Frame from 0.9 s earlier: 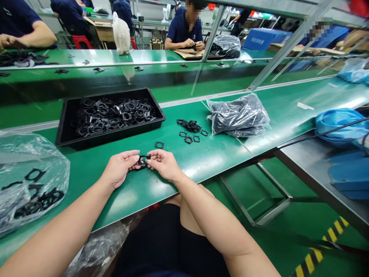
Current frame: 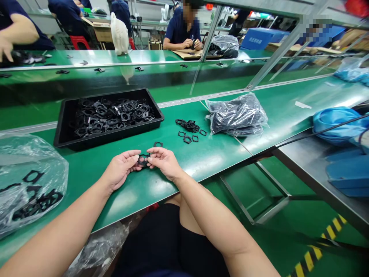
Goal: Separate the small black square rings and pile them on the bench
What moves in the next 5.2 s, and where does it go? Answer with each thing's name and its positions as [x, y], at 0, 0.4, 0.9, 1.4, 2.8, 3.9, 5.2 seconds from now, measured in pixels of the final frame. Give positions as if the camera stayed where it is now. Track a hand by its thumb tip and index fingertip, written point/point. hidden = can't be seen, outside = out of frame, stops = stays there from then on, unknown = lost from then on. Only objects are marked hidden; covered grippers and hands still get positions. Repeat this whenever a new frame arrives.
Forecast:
left hand: [140, 156]/[141, 153] [139, 155]/[138, 156] [140, 158]/[146, 156] [142, 159]/[146, 157] [142, 160]/[145, 152] [138, 154]/[146, 156] [144, 164]/[147, 161]
right hand: [146, 160]/[147, 152] [144, 162]/[147, 156] [148, 153]/[150, 158] [146, 160]/[145, 160] [150, 156]/[151, 152] [148, 160]/[144, 153] [150, 157]/[147, 154]

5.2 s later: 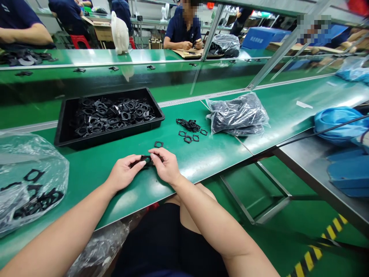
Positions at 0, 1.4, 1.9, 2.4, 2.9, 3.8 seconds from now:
small black square ring: [159, 144] [159, 144] [159, 144] [159, 145] [153, 153] [159, 150]
left hand: [145, 164]/[148, 161] [141, 158]/[137, 147] [141, 159]/[136, 148] [104, 119]/[91, 106] [67, 167]/[63, 163] [36, 167]/[36, 157]
right hand: [151, 156]/[147, 154] [147, 158]/[148, 156] [148, 157]/[148, 156] [156, 153]/[158, 144] [155, 153]/[153, 153] [161, 149]/[158, 144]

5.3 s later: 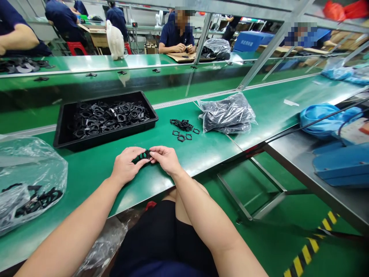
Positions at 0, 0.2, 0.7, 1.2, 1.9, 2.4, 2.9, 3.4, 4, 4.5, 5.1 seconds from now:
left hand: [147, 159]/[146, 151] [147, 158]/[144, 148] [149, 160]/[146, 149] [149, 159]/[146, 149] [149, 159]/[145, 149] [148, 158]/[143, 147] [143, 152]/[143, 153] [143, 152]/[143, 156] [144, 154]/[143, 149] [143, 152]/[147, 152] [147, 157]/[149, 156]

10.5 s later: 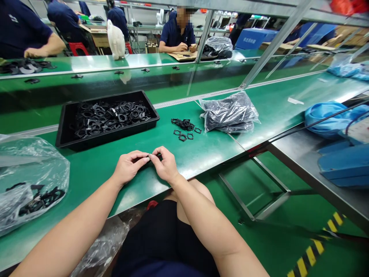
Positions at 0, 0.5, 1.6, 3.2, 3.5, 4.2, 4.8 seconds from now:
small black square ring: [182, 138] [182, 138] [182, 138] [182, 138] [182, 138] [182, 138] [172, 140]
left hand: [149, 159]/[149, 156] [147, 156]/[145, 149] [118, 126]/[111, 119] [113, 152]/[114, 149] [70, 179]/[67, 177] [62, 187]/[59, 183] unknown

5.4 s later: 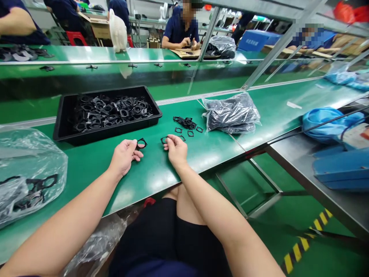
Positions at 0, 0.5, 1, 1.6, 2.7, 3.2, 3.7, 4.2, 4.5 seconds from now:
black plastic frame with round hole: [141, 144] [149, 149] [145, 148] [146, 151] [145, 154] [146, 154] [148, 151] [147, 156] [148, 156]
small black square ring: [165, 141] [152, 148] [152, 150] [150, 151] [150, 153] [150, 153] [151, 151] [150, 154] [150, 154]
left hand: [138, 140]/[137, 144] [152, 155]/[149, 152] [149, 154]/[147, 143] [149, 155]/[148, 146] [154, 157]/[150, 148] [153, 158]/[149, 149] [151, 154]/[147, 145] [146, 150]/[146, 151] [146, 150]/[144, 153]
right hand: [169, 138]/[167, 137] [153, 148]/[154, 146] [154, 149]/[156, 145] [153, 152]/[154, 146] [153, 153]/[155, 145] [153, 153]/[154, 146] [153, 151]/[154, 146] [152, 153]/[152, 148] [151, 154]/[152, 148]

